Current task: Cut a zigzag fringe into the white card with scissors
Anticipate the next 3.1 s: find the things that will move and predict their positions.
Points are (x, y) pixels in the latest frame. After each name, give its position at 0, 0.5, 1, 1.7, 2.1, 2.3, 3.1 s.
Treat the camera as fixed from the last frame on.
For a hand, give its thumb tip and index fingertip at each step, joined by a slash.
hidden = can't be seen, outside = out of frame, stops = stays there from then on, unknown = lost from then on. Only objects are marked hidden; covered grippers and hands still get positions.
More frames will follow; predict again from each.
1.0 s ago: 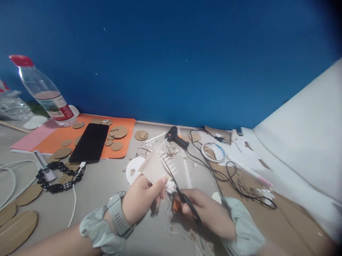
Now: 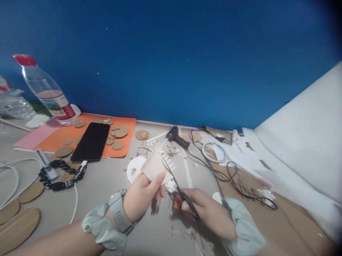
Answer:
white card: (156, 167) (156, 167) (156, 167) (153, 166) (159, 174) (160, 176) (161, 178)
left hand: (165, 170)/(162, 200) (164, 170)/(159, 200) (163, 171)/(158, 199) (161, 165)/(160, 193) (165, 171)/(165, 191) (165, 173)/(167, 181) (168, 177)/(167, 188)
right hand: (177, 201)/(179, 212) (176, 201)/(177, 212) (176, 200)/(181, 212) (176, 200)/(181, 212) (178, 204)/(182, 211) (176, 205)/(183, 211) (183, 201)/(173, 220)

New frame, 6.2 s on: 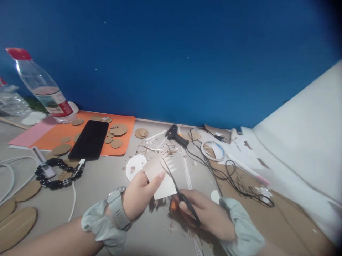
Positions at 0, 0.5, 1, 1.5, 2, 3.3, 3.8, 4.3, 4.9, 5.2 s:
white card: (160, 176) (160, 177) (160, 176) (160, 176) (161, 177) (161, 179) (161, 178) (162, 180) (163, 183) (163, 183)
right hand: (176, 200)/(179, 212) (176, 201)/(178, 212) (175, 199)/(175, 212) (174, 198)/(176, 211) (174, 196)/(176, 212) (174, 198)/(177, 213) (174, 197)/(177, 213) (173, 197)/(177, 212) (175, 199)/(175, 211) (175, 197)/(173, 210)

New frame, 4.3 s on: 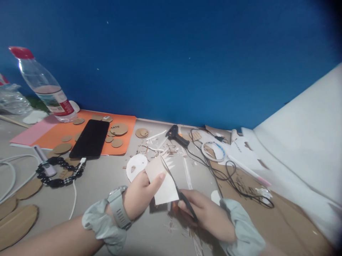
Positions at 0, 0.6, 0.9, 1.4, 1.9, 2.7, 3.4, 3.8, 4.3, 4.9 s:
white card: (162, 180) (163, 183) (163, 183) (164, 183) (165, 183) (166, 183) (165, 188) stops
left hand: (165, 172)/(166, 184) (166, 174)/(168, 184) (166, 173)/(170, 180) (167, 174)/(169, 186) (167, 174)/(169, 184) (165, 172)/(168, 191) (165, 171)/(166, 178) (165, 172)/(167, 178) (166, 172)/(167, 180) (165, 172)/(165, 182)
right hand: (173, 196)/(177, 211) (175, 199)/(175, 210) (175, 197)/(173, 210) (175, 196)/(171, 206) (174, 197)/(169, 204) (177, 198)/(176, 212) (176, 200)/(169, 207) (177, 203)/(174, 211) (174, 198)/(172, 209) (173, 198)/(174, 212)

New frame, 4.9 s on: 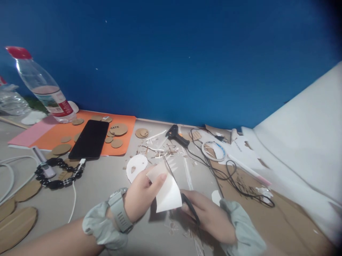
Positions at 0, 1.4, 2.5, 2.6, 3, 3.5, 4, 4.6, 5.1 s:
white card: (166, 188) (167, 194) (165, 194) (166, 195) (165, 194) (166, 196) (166, 197) (160, 182) (169, 201)
black and orange scissors: (182, 195) (181, 197) (180, 194) (180, 194) (179, 194) (180, 194) (180, 194) (198, 181) (191, 186)
left hand: (166, 173)/(166, 183) (165, 173)/(166, 182) (164, 171)/(164, 179) (164, 172)/(165, 180) (165, 171)/(166, 179) (165, 174)/(168, 181) (165, 173)/(167, 180) (157, 164)/(158, 166) (164, 173)/(164, 188)
right hand: (174, 200)/(175, 213) (173, 199)/(169, 209) (177, 202)/(178, 212) (176, 202)/(177, 212) (176, 201)/(176, 212) (175, 202)/(176, 212) (174, 200)/(179, 212) (184, 186)/(182, 191) (193, 187)/(180, 196)

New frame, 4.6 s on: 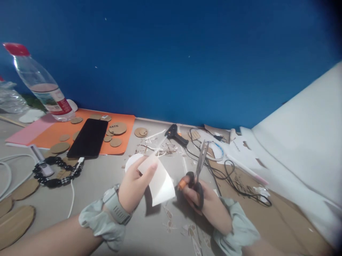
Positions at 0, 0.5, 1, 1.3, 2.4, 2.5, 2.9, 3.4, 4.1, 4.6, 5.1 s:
white card: (158, 181) (167, 199) (160, 195) (163, 210) (165, 171) (167, 174) (164, 185) (137, 169) (140, 170) stops
black and orange scissors: (196, 180) (189, 184) (187, 191) (197, 178) (199, 182) (200, 182) (196, 186) (177, 193) stops
left hand: (156, 162)/(157, 164) (163, 171)/(162, 186) (163, 170)/(163, 173) (170, 186)/(169, 183) (166, 178)/(162, 197) (168, 180)/(161, 200) (173, 192)/(172, 198) (161, 164)/(153, 189) (161, 169)/(154, 192) (160, 170)/(154, 192) (159, 167)/(154, 192)
right hand: (182, 184)/(180, 189) (191, 186)/(178, 195) (192, 194)/(175, 201) (185, 180)/(185, 187) (182, 185)/(186, 190) (182, 186)/(186, 190) (177, 196)/(185, 198) (178, 204)/(165, 209) stops

